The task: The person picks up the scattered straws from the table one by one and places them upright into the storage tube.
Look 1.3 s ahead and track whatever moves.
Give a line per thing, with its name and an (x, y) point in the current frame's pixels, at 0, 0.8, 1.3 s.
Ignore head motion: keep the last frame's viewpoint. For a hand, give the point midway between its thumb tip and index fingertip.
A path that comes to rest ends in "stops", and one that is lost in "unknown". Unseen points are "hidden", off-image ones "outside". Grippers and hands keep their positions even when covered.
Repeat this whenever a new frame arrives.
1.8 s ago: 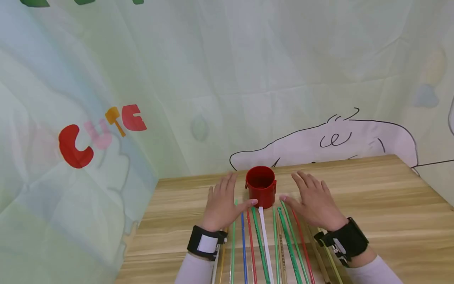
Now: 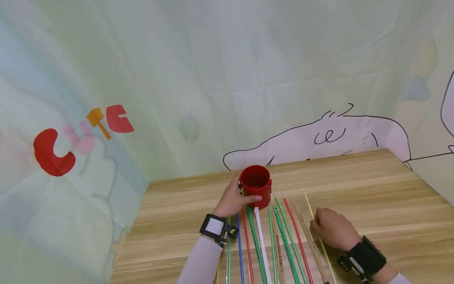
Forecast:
pale yellow straw: (321, 238) (320, 210) (315, 163)
right hand: (304, 222) (307, 197) (306, 158)

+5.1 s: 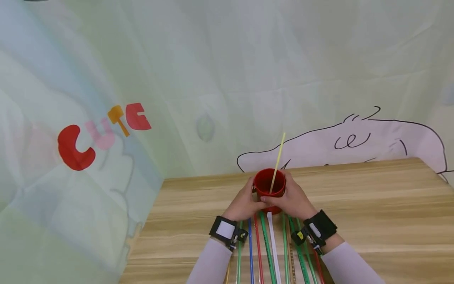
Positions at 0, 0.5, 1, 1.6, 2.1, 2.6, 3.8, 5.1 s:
white paper-wrapped straw: hidden (225, 254) (225, 254) (225, 250) (221, 246) (218, 234) (227, 166) (257, 171)
left hand: (259, 187) (246, 187) (219, 210) (217, 238) (214, 232) (210, 217) (214, 155) (245, 166)

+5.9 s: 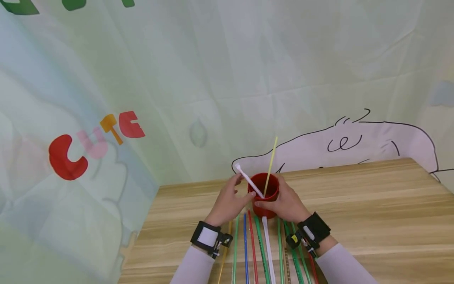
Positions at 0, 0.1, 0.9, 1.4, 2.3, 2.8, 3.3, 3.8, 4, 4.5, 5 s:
brown paper-wrapped straw: hidden hidden hidden hidden (320, 260) (320, 260) (320, 260) (316, 254) (316, 253) (320, 249) (309, 197)
left hand: (241, 181) (239, 186) (256, 191) stops
right hand: (252, 188) (252, 188) (252, 188) (252, 188) (264, 183) (283, 199) (300, 221) (302, 230) (302, 229) (303, 216) (302, 190)

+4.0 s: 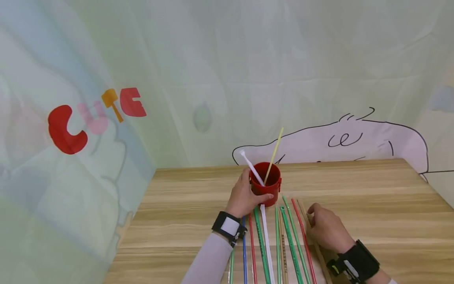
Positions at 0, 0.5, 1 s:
brown paper-wrapped straw: (315, 241) (321, 238) (317, 189)
right hand: (300, 219) (302, 207) (306, 182)

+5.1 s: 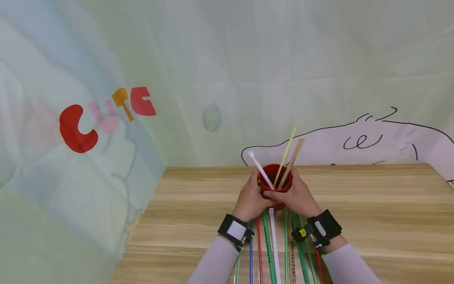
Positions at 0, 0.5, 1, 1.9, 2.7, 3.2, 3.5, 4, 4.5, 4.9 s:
orange straw in clear wrapper: hidden hidden hidden (229, 241) (229, 239) (227, 226) (229, 211) (242, 165) (246, 147) (253, 155)
left hand: (263, 183) (264, 182) (258, 183) (224, 229) (222, 229) (220, 212) (224, 192) (234, 159) (235, 141) (244, 152)

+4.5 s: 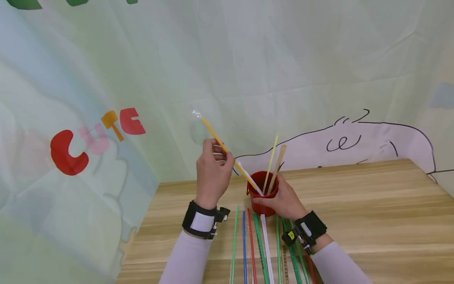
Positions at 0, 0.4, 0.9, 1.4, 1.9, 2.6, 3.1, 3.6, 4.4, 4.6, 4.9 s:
orange straw in clear wrapper: (229, 155) (239, 163) (240, 169) stops
left hand: (219, 150) (229, 160) (235, 174) (240, 178) (252, 183) (256, 185) stops
right hand: (251, 186) (251, 185) (251, 185) (251, 185) (253, 186) (254, 187) (254, 187) (256, 190) (286, 202) (290, 214) (293, 229)

